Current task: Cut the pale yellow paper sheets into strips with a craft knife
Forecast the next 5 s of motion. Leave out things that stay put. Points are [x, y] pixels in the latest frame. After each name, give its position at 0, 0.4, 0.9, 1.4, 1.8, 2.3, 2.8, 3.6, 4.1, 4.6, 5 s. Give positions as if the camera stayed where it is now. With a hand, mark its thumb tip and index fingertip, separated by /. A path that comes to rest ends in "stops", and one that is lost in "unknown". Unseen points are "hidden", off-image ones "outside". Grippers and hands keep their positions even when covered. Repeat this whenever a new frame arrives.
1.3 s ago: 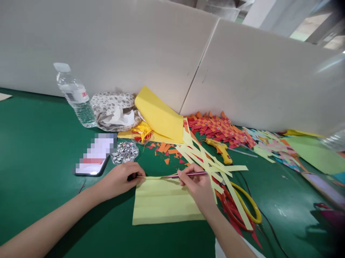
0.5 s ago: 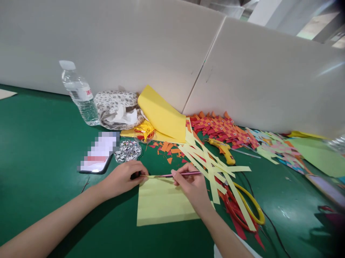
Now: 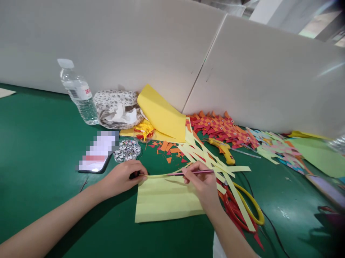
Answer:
pink craft knife: [190, 173] [173, 175] [185, 172] [174, 175] [179, 173] [175, 174] [175, 171] [172, 173] [165, 173] [171, 172] [165, 173]
left hand: [148, 179]/[148, 181] [148, 178]/[149, 181] [148, 179]/[148, 181] [148, 178]/[149, 181] [148, 178]/[149, 180] [148, 178]/[148, 180] [148, 179]/[148, 180] [141, 181]/[147, 176] stops
right hand: [186, 170]/[191, 179] [170, 174]/[176, 180] [183, 169]/[189, 177] [170, 173]/[176, 179] [176, 172]/[182, 178] [171, 173]/[176, 180] [173, 168]/[179, 175] [167, 171]/[174, 178] [162, 173]/[169, 179] [167, 170]/[174, 178] [162, 172]/[168, 179]

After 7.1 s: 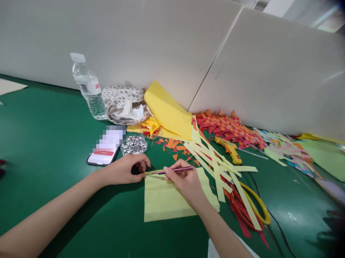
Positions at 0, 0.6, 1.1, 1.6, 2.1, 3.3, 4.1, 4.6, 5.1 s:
left hand: [145, 178]/[152, 171] [146, 178]/[153, 171] [145, 179]/[153, 171] [145, 179]/[152, 171] [144, 179]/[152, 171] [139, 177]/[143, 179] [137, 182]/[148, 184] stops

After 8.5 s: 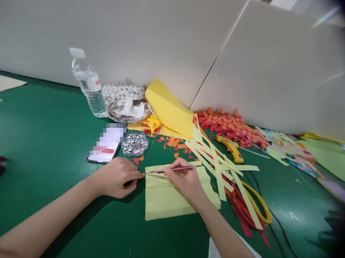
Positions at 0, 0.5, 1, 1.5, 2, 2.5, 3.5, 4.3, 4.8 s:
pink craft knife: [172, 170] [174, 169] [189, 163] [209, 166] [233, 162] [217, 170] [219, 149] [203, 161] [219, 154]
creased pale yellow paper sheet: [179, 193] [179, 193] [179, 192] [181, 188] [193, 194] [192, 195] [180, 195] [178, 184] [177, 184]
pale yellow paper strip: hidden hidden [173, 167] [182, 167] [190, 149] hidden hidden hidden hidden
left hand: [138, 182]/[147, 183] [138, 182]/[147, 183] [138, 182]/[148, 182] [155, 171]/[153, 170] [170, 159]/[168, 161] [186, 184]/[190, 189] [165, 183]/[162, 183] [161, 174]/[163, 174] [160, 172]/[164, 173]
right hand: [168, 170]/[174, 175] [170, 170]/[176, 175] [186, 162]/[189, 167] [206, 162]/[207, 163] [217, 176]/[219, 172] [217, 185]/[220, 195] [226, 147]/[213, 144] [198, 159]/[203, 166] [216, 151]/[208, 153]

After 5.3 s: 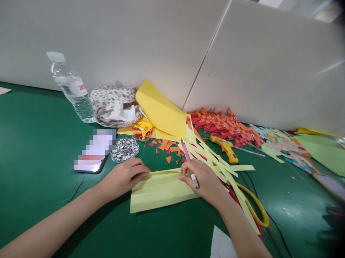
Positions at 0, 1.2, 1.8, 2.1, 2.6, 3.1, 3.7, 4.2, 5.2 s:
pink craft knife: [189, 163] [216, 177] [193, 166] [192, 164] [197, 166] [183, 171] [181, 172] [195, 168] [182, 172]
creased pale yellow paper sheet: [169, 189] [167, 199] [166, 192] [166, 191] [166, 192] [166, 192] stops
left hand: [149, 175]/[153, 177] [150, 181]/[152, 181] [150, 179]/[150, 179] [150, 180]/[153, 177] [150, 180]/[154, 176] [150, 180]/[154, 177] [150, 180]/[153, 180] [151, 180]/[153, 179] [148, 183]/[151, 178]
right hand: [188, 177]/[188, 179] [210, 167]/[193, 172] [191, 167]/[191, 168] [195, 165]/[193, 161] [196, 164]/[193, 169] [181, 167]/[188, 176] [180, 169]/[188, 177] [194, 164]/[202, 172] [180, 168]/[187, 176]

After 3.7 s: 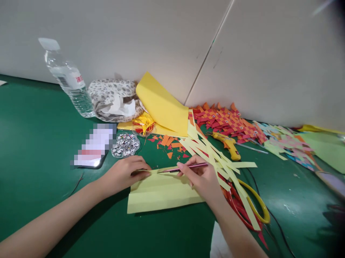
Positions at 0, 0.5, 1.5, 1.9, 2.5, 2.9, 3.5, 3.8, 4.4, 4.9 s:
pink craft knife: [183, 168] [197, 164] [184, 168] [187, 166] [170, 170] [175, 170] [185, 167] [169, 171] [182, 167] [172, 170]
left hand: [151, 175]/[154, 175] [152, 175]/[154, 175] [150, 179]/[152, 174] [143, 177]/[149, 174] [144, 178]/[149, 177] [143, 178]/[148, 180] [145, 178]/[148, 178] [144, 178]/[147, 180] stops
right hand: [182, 165]/[190, 174] [196, 160]/[205, 168] [182, 164]/[189, 173] [184, 162]/[192, 171] [167, 169]/[174, 175] [173, 166]/[181, 174] [180, 164]/[188, 173] [167, 169]/[175, 175] [181, 164]/[189, 171] [170, 168]/[178, 175]

